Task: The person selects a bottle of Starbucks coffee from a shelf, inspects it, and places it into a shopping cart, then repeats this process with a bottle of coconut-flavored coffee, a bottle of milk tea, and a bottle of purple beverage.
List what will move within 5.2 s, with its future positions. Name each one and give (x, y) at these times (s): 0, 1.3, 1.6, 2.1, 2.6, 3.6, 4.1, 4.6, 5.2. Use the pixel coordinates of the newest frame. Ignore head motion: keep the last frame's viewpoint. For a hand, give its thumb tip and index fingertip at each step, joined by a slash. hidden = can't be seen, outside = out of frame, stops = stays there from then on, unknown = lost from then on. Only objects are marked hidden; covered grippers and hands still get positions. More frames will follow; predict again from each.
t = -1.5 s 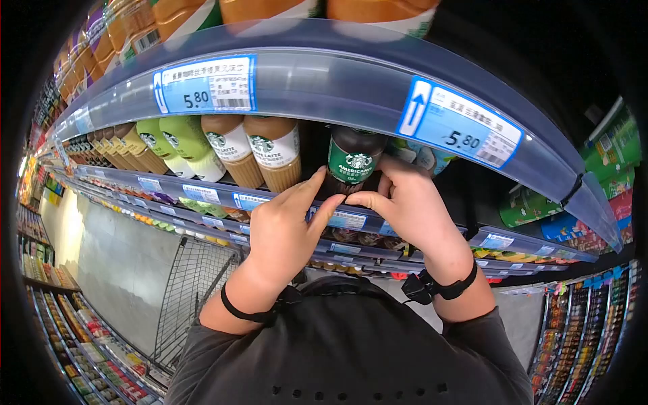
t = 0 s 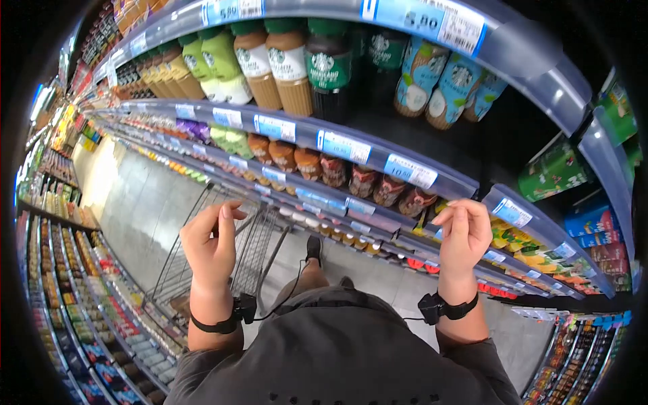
Starbucks Americano bottle with green label: hidden (218, 284) (218, 284) (218, 284) (218, 284) (221, 281) (221, 278) (184, 302) (152, 345)
left hand: (225, 204)/(236, 202) (131, 379)/(134, 374) (136, 379)/(139, 375) (133, 339)/(135, 337) (186, 297)/(188, 298) (222, 280)/(221, 284) (215, 279)/(218, 281) (176, 297)/(178, 297) (138, 335)/(137, 326)
right hand: (457, 208)/(452, 203) (160, 331)/(168, 334) (152, 337)/(160, 339) (154, 281)/(160, 288) (193, 276)/(197, 279) (227, 283)/(226, 278) (230, 281)/(228, 276) (191, 309)/(197, 303) (166, 353)/(170, 347)

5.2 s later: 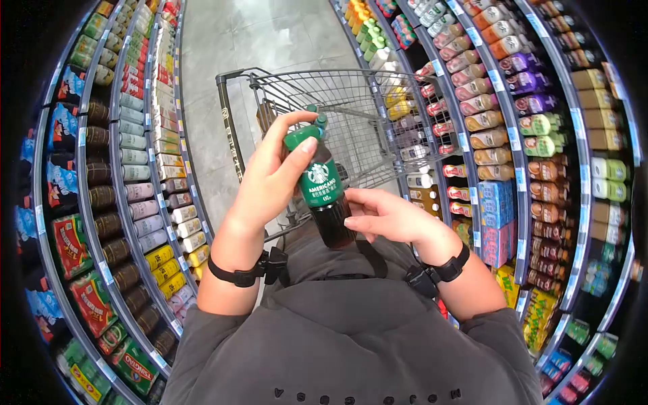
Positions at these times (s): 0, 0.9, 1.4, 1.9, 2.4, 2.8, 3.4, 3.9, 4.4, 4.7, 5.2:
Starbucks Americano bottle with green label: (321, 186) (505, 237) (554, 283) (577, 310) (591, 301) (598, 282) (599, 272) (599, 266) stops
left hand: (314, 144)/(314, 120) (473, 250)/(485, 218) (541, 287)/(550, 274) (567, 304)/(581, 300) (585, 289)/(597, 288) (587, 279)/(597, 270) (581, 273)/(590, 268) (592, 253)/(596, 261) (602, 231)/(605, 238) (589, 232)/(589, 234) (574, 241)/(573, 241)
right hand: (344, 226)/(329, 209) (490, 252)/(479, 232) (543, 288)/(542, 272) (564, 310)/(571, 302) (584, 298)/(597, 292) (585, 284)/(590, 280) (590, 275)/(589, 274) (590, 269)/(590, 269) (591, 284)/(594, 280) (575, 303)/(580, 298) (552, 294)/(550, 294)

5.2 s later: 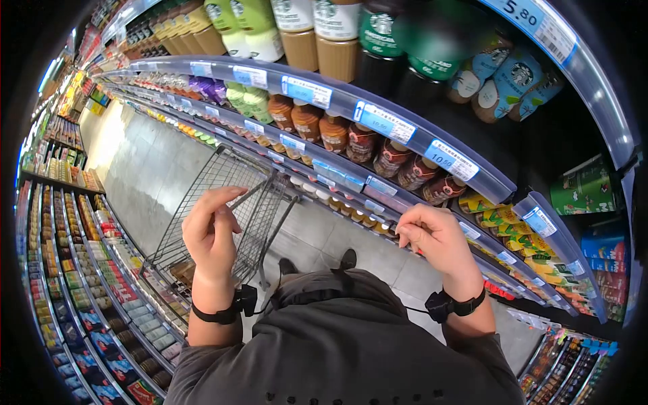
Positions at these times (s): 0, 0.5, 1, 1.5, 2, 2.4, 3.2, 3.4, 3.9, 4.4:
blue Starbucks coconut coffee bottle: hidden (213, 249) (213, 249) (213, 249) (213, 249) (213, 249) (222, 244) (226, 245) (199, 258) (158, 286)
left hand: (219, 203)/(235, 192) (131, 279)/(134, 268) (127, 322)/(124, 314) (146, 315)/(142, 308) (182, 266)/(180, 262) (207, 248)/(202, 248) (220, 245)/(218, 245) (220, 244)/(220, 244) (190, 250)/(190, 249) (142, 277)/(141, 269)
right hand: (400, 230)/(400, 231) (252, 257)/(255, 259) (157, 301)/(161, 298) (161, 298)/(164, 295) (188, 252)/(193, 252) (214, 249)/(217, 246) (225, 247)/(224, 241) (230, 249)/(227, 241) (199, 263)/(207, 260) (167, 294)/(171, 290)

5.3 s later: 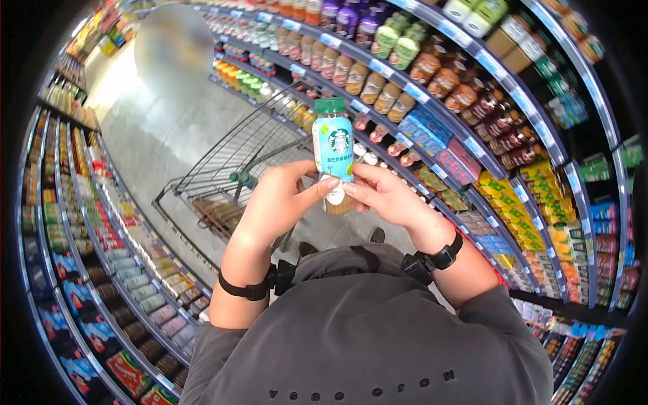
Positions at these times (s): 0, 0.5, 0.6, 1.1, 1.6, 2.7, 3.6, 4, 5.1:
blue Starbucks coconut coffee bottle: (334, 155) (500, 163) (519, 168) (565, 179) (579, 150) (566, 114) (562, 104) (565, 109) (565, 109)
left hand: (333, 186)/(320, 178) (498, 186)/(490, 172) (517, 189)/(512, 173) (556, 190)/(562, 173) (566, 150)/(577, 133) (556, 122)/(556, 108) (551, 134)/(555, 124) (511, 135)/(511, 126) (154, 241)/(154, 232)
right hand: (344, 188)/(332, 180) (499, 187)/(488, 173) (515, 191)/(507, 175) (560, 194)/(562, 180) (576, 159)/(584, 145) (563, 125)/(565, 125) (559, 118)/(558, 116) (572, 124)/(572, 120) (295, 168)/(289, 160)

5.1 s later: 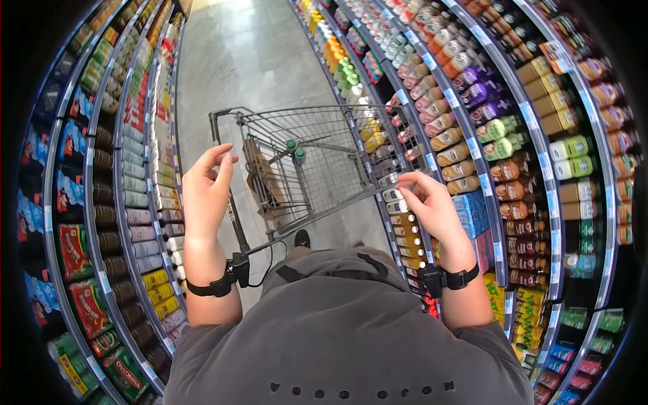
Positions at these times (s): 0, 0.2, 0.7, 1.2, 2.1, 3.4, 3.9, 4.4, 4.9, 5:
blue Starbucks coconut coffee bottle: (300, 155) (300, 155) (300, 155) (300, 155) (300, 154) (303, 171) (353, 147) (468, 213) (529, 303) (535, 314)
left hand: (228, 156)/(230, 146) (225, 167)/(225, 158) (275, 153)/(270, 149) (306, 159)/(299, 158) (302, 153)/(292, 154) (292, 144)/(288, 138) (342, 166)/(336, 154) (455, 225)/(455, 209) (520, 310)/(528, 295) (524, 318)/(534, 306)
right hand: (403, 191)/(401, 180) (378, 188)/(375, 178) (345, 160)/(343, 156) (317, 153)/(315, 155) (308, 162)/(305, 152) (319, 190)/(308, 192) (353, 174)/(344, 169) (461, 232)/(447, 222) (515, 311)/(516, 302) (522, 321)/(526, 313)

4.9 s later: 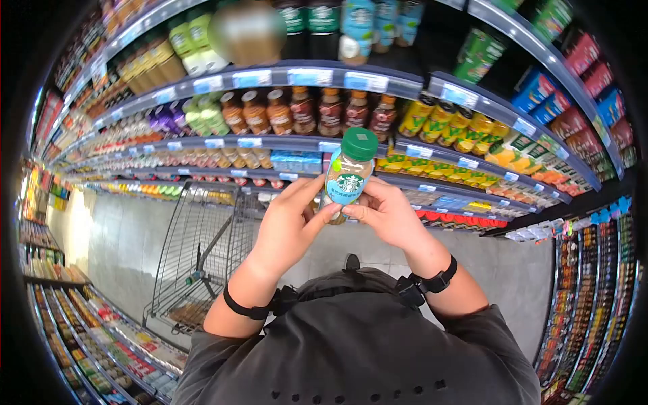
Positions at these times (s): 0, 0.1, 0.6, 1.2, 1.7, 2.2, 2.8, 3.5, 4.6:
blue Starbucks coconut coffee bottle: (348, 176) (386, 163) (438, 122) (429, 44) (412, 36) (394, 34) stops
left hand: (335, 210)/(327, 179) (368, 195)/(363, 164) (406, 132)/(423, 94) (408, 67)/(408, 35) (401, 65)/(393, 41) (378, 74)/(382, 56) (310, 69)/(321, 51) (302, 93)/(303, 79) (426, 130)/(425, 116)
right hand: (343, 210)/(341, 195) (376, 198)/(376, 178) (436, 135)/(432, 97) (425, 66)/(430, 42) (411, 58)/(415, 48) (395, 53)/(400, 48) (398, 52)/(402, 44) (488, 165)/(484, 165) (518, 232)/(514, 231)

